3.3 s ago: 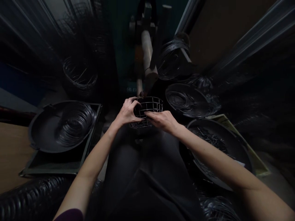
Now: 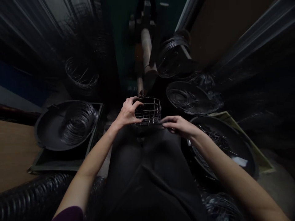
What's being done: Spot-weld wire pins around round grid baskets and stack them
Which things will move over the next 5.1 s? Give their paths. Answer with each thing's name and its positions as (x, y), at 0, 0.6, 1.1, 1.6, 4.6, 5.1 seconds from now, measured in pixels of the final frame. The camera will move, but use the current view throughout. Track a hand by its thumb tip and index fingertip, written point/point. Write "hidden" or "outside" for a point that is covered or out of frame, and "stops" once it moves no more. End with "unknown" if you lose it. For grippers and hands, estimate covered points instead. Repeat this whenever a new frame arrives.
round wire grid basket: (147, 112) (145, 109) (144, 105) (143, 104) hidden hidden
short wire pin: (159, 123) (146, 110) (144, 104) hidden hidden hidden
left hand: (141, 119)/(142, 106) (141, 116)/(141, 102) (140, 112)/(140, 98) (141, 107)/(138, 93) outside (112, 148)/(112, 142)
right hand: (162, 124)/(159, 123) (153, 115)/(145, 111) (151, 110)/(144, 107) (153, 104)/(150, 103) unknown

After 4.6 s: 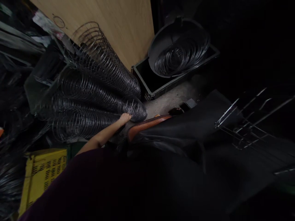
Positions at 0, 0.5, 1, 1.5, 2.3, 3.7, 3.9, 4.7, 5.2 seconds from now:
round wire grid basket: (258, 129) (258, 129) (283, 133) outside (272, 134) (271, 138) (271, 138) (271, 138) (262, 134)
thin wire ring: hidden hidden hidden hidden (262, 131) (269, 137) (269, 137) (269, 137) (258, 134)
thin wire ring: hidden hidden hidden hidden hidden hidden (186, 50) (166, 13) (294, 136)
left hand: (132, 120)/(131, 117) (215, 96)/(213, 92) outside unknown

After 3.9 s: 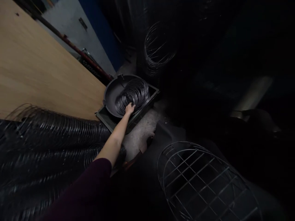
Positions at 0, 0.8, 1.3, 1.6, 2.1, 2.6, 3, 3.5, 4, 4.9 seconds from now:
round wire grid basket: (207, 184) (207, 184) (196, 183) (194, 177) (192, 173) (199, 179) (196, 181) (198, 180) (199, 182) (200, 176)
thin wire ring: (207, 182) (207, 182) (195, 183) hidden hidden hidden hidden hidden hidden hidden
thin wire ring: (132, 98) (95, 92) (208, 192) (197, 183) (195, 177) (199, 184) (199, 187) (201, 187) (200, 184) hidden
left hand: (134, 105)/(132, 103) (92, 96)/(95, 94) (198, 148)/(196, 141) (199, 157)/(201, 145) (193, 147)/(197, 142) (193, 150)/(198, 147) (193, 142)/(195, 136) (204, 161)/(208, 149) (201, 158)/(203, 147) (199, 151)/(204, 148)

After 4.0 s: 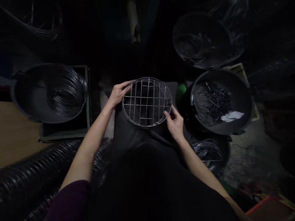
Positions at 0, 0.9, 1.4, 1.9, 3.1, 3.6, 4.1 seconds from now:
round wire grid basket: (147, 102) (152, 98) (159, 100) (159, 87) (145, 56) (142, 42) (143, 43)
short wire pin: hidden hidden hidden hidden (142, 66) (140, 51) (141, 49)
left hand: (134, 86)/(136, 81) (132, 83)/(134, 80) (145, 79)/(140, 72) (142, 100)/(140, 74) (134, 80)/(134, 52) (132, 70)/(131, 38) (133, 67)/(129, 38)

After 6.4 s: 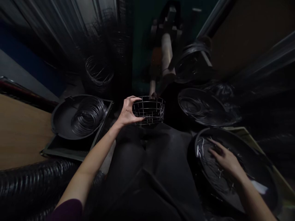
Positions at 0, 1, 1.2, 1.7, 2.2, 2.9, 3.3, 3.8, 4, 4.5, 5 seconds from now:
round wire grid basket: (147, 110) (155, 112) (155, 111) (153, 110) (152, 103) (150, 100) (147, 106) (151, 111) (154, 115) (153, 111) (153, 109)
short wire pin: hidden hidden hidden hidden hidden hidden hidden (183, 127) (158, 119) (155, 111) (155, 107)
left hand: (143, 118)/(141, 100) (150, 118)/(151, 104) (150, 117)/(151, 102) (151, 113)/(150, 98) (150, 103)/(149, 89) (139, 110)/(131, 92) (137, 112)/(128, 92) (145, 119)/(146, 103) (148, 122)/(152, 108) (148, 118)/(149, 103) (149, 114)/(149, 99)

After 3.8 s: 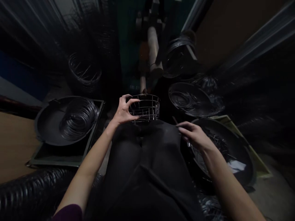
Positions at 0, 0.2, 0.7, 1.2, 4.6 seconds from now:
short wire pin: (176, 122) (152, 115) (148, 108) (147, 104) hidden
left hand: (139, 117)/(138, 101) (142, 120)/(144, 105) (142, 115)/(141, 101) (142, 112)/(141, 97) (138, 119)/(137, 101)
right hand: (178, 129)/(176, 127) (152, 117)/(152, 116) (151, 113)/(146, 110) (150, 109)/(146, 106) (207, 162)/(207, 161)

